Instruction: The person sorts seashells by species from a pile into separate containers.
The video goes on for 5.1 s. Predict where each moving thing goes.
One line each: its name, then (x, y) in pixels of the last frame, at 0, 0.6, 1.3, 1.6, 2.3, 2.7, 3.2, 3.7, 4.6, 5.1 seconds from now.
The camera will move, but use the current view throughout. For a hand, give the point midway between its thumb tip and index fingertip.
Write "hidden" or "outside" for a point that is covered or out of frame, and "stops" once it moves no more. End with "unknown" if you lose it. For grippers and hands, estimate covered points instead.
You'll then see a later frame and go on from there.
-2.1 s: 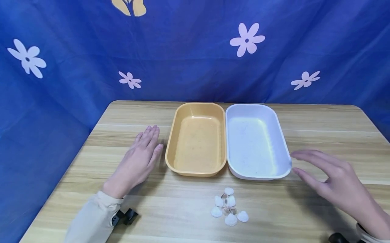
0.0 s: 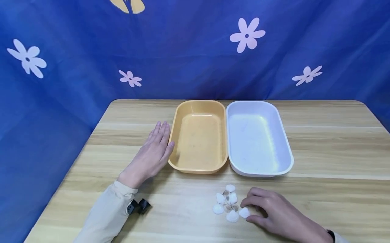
white ribbed seashell: (244, 213) (244, 212) (246, 210) (248, 207) (252, 202) (251, 203) (249, 206) (250, 207) (232, 203) (214, 166)
right hand: (233, 216) (234, 215) (237, 212) (239, 209) (244, 204) (239, 204) (241, 209) (239, 212) (219, 205) (201, 169)

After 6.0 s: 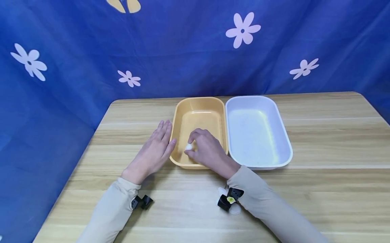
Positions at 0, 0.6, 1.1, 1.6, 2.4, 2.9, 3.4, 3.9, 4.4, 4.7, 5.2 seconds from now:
right hand: (178, 148) (195, 133) (215, 161) (227, 193) (226, 192) (223, 194) stops

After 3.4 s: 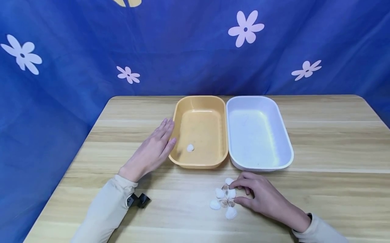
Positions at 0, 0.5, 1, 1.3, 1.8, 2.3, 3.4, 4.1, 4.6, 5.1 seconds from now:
white ribbed seashell: (232, 194) (233, 195) (233, 192) (232, 194) (230, 194) (229, 195) (212, 169) (201, 145) (201, 144) (209, 148)
right hand: (221, 196) (222, 198) (224, 196) (223, 197) (222, 198) (220, 198) (203, 172) (192, 147) (192, 145) (199, 140)

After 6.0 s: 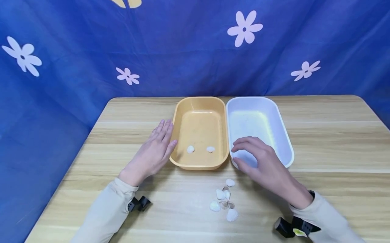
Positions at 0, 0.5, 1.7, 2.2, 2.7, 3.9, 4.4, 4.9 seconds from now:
right hand: (223, 156) (223, 165) (221, 197) (220, 213) (222, 217) (226, 209) (222, 210) (223, 221)

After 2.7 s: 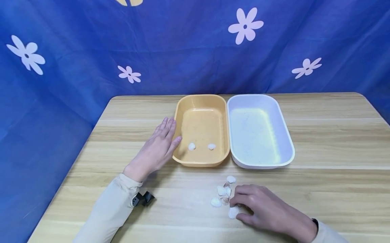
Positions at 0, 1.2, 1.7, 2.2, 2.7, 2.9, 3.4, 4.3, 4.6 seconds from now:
white ribbed seashell: (233, 213) (233, 205) (233, 205) (233, 212) (234, 213) (233, 213) (223, 202) (204, 165) (201, 157)
right hand: (223, 213) (226, 205) (223, 207) (224, 217) (222, 218) (221, 219) (212, 206) (192, 168) (189, 160)

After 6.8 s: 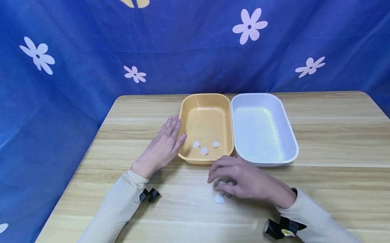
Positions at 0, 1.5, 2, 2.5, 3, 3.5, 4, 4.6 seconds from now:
white ribbed seashell: (219, 199) (219, 202) (217, 200) (214, 200) (216, 202) (217, 203) (214, 191) (212, 164)
right hand: (202, 187) (211, 204) (208, 203) (209, 198) (207, 205) (207, 206) (204, 192) (203, 166)

